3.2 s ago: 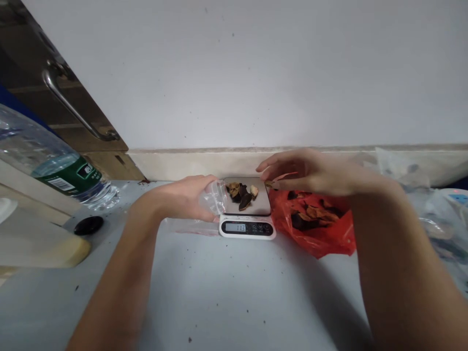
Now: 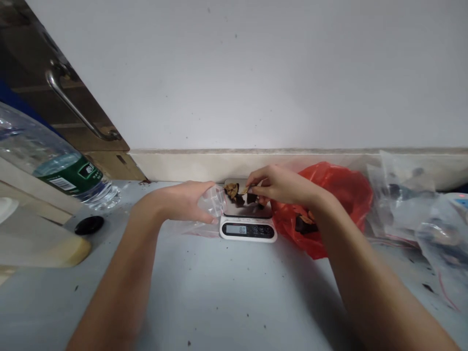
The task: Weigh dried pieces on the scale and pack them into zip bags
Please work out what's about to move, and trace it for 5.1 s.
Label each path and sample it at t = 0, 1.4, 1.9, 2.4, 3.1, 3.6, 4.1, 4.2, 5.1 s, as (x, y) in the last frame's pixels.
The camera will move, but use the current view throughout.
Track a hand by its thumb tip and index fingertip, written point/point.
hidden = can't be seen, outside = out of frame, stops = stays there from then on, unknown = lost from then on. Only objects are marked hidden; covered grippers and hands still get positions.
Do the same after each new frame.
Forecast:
left hand: (214, 221)/(219, 199) (215, 219)/(216, 194) (219, 223)/(221, 203) (226, 224)/(225, 205) (220, 223)/(222, 202) (211, 219)/(211, 195) (211, 221)/(210, 201) (211, 221)/(211, 201) (207, 220)/(210, 202)
right hand: (251, 192)/(247, 197) (278, 172)/(269, 178) (312, 199)/(316, 207) (324, 201)/(321, 206) (258, 188)/(254, 189) (266, 184)/(259, 182) (256, 189)/(254, 182) (256, 190)/(254, 181) (253, 180)/(251, 180)

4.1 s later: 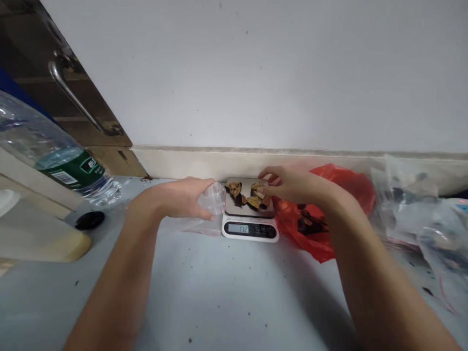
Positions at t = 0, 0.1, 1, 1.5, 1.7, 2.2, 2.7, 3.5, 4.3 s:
right hand: (259, 189)/(257, 182) (259, 190)/(257, 180) (257, 179)/(255, 180) (267, 173)/(265, 170) (261, 181)/(256, 176) (253, 187)/(248, 185) (249, 194)/(248, 203) (254, 183)/(256, 188) (305, 184)/(302, 184)

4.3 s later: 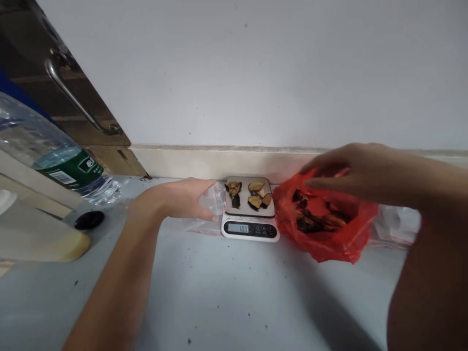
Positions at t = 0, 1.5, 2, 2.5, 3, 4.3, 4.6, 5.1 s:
clear zip bag with red seal: (214, 199) (220, 203) (229, 191) (218, 184) (205, 193) (224, 185) (232, 181) (245, 182)
bunch of brown and tan dried pieces: (249, 195) (254, 197) (248, 181) (198, 210) (185, 216) (221, 213) (227, 208) (245, 204)
left hand: (215, 219)/(218, 199) (227, 222)/(224, 201) (254, 211)/(232, 189) (241, 201)/(231, 169) (223, 209)/(214, 186) (243, 191)/(249, 160) (251, 174)/(247, 159) (241, 166)/(230, 161)
right hand: (306, 183)/(303, 183) (257, 197)/(249, 193) (242, 179)/(235, 177) (230, 164)/(224, 159) unknown

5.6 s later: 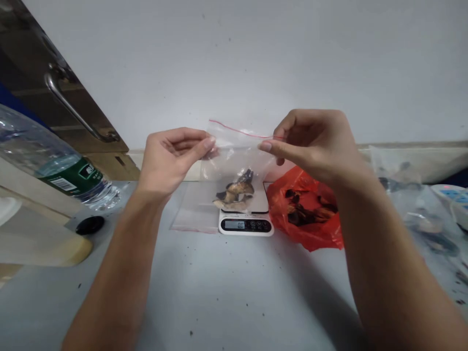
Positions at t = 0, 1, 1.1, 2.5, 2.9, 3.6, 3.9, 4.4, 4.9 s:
clear zip bag with red seal: (236, 170) (238, 171) (243, 175) (243, 180) (244, 185) (244, 182) (245, 183) (238, 192) outside
bunch of brown and tan dried pieces: (235, 190) (233, 190) (242, 197) (239, 199) (243, 204) (244, 198) (243, 203) (229, 206) (370, 152)
left hand: (223, 138)/(211, 145) (225, 138)/(218, 154) (225, 144)/(223, 155) (241, 153)/(245, 163) (241, 154)/(242, 168) (240, 157)/(237, 165) (238, 151)/(235, 164) (260, 165)/(258, 173) (299, 162)/(304, 171)
right hand: (249, 155)/(280, 152) (263, 166)/(279, 168) (262, 162)/(288, 165) (240, 165)/(269, 170) (236, 167)/(253, 175) (244, 166)/(262, 175) (255, 165)/(276, 173) (245, 195)/(256, 196) (455, 124)/(411, 115)

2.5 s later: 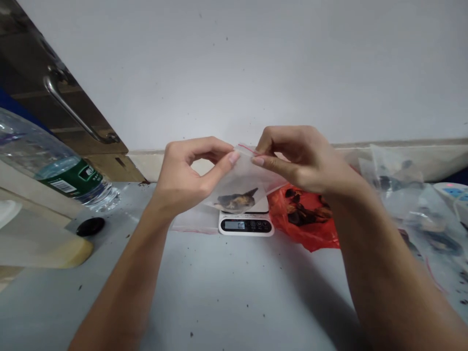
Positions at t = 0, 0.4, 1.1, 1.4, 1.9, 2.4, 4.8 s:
clear zip bag with red seal: (241, 181) (242, 186) (242, 183) (243, 183) (237, 193) outside (379, 182)
bunch of brown and tan dried pieces: (238, 200) (242, 205) (242, 199) (242, 204) (227, 207) (370, 151) hidden
left hand: (239, 153)/(243, 164) (239, 155)/(240, 169) (238, 158)/(235, 166) (236, 151)/(233, 165) (259, 165)/(256, 174) (298, 162)/(303, 172) (276, 207)/(275, 210)
right hand: (238, 165)/(268, 171) (234, 168)/(252, 175) (242, 168)/(260, 176) (253, 166)/(274, 173) (244, 196)/(255, 196) (457, 122)/(412, 113) (306, 212)/(305, 217)

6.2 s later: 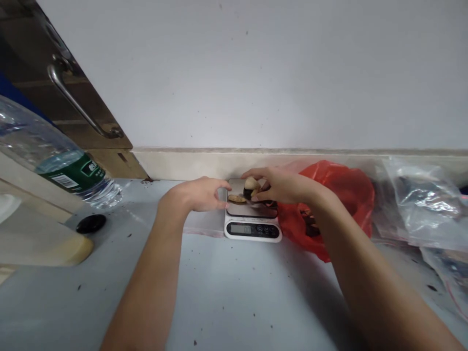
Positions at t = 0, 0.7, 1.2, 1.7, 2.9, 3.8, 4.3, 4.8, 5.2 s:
pale round dried slice: (251, 183) (248, 178) (240, 181) (233, 184) (235, 176) (240, 186) stops
dark curled dried piece: hidden (269, 197) (269, 197) (269, 197) (268, 195) (317, 188) hidden hidden hidden
dark oval dried slice: hidden hidden hidden hidden hidden hidden hidden (320, 202) (267, 197)
left hand: (229, 205)/(228, 192) (230, 184)/(240, 180) (242, 186)/(259, 184) (234, 187)/(244, 180) (239, 172)/(232, 156) (213, 204)/(216, 203) (212, 234)/(219, 211) (208, 225)/(219, 213) (213, 237)/(219, 213)
right hand: (254, 198)/(239, 180) (290, 181)/(282, 180) (331, 201)/(331, 205) (308, 195)/(304, 193) (274, 204)/(261, 191) (320, 196)/(311, 197) unknown

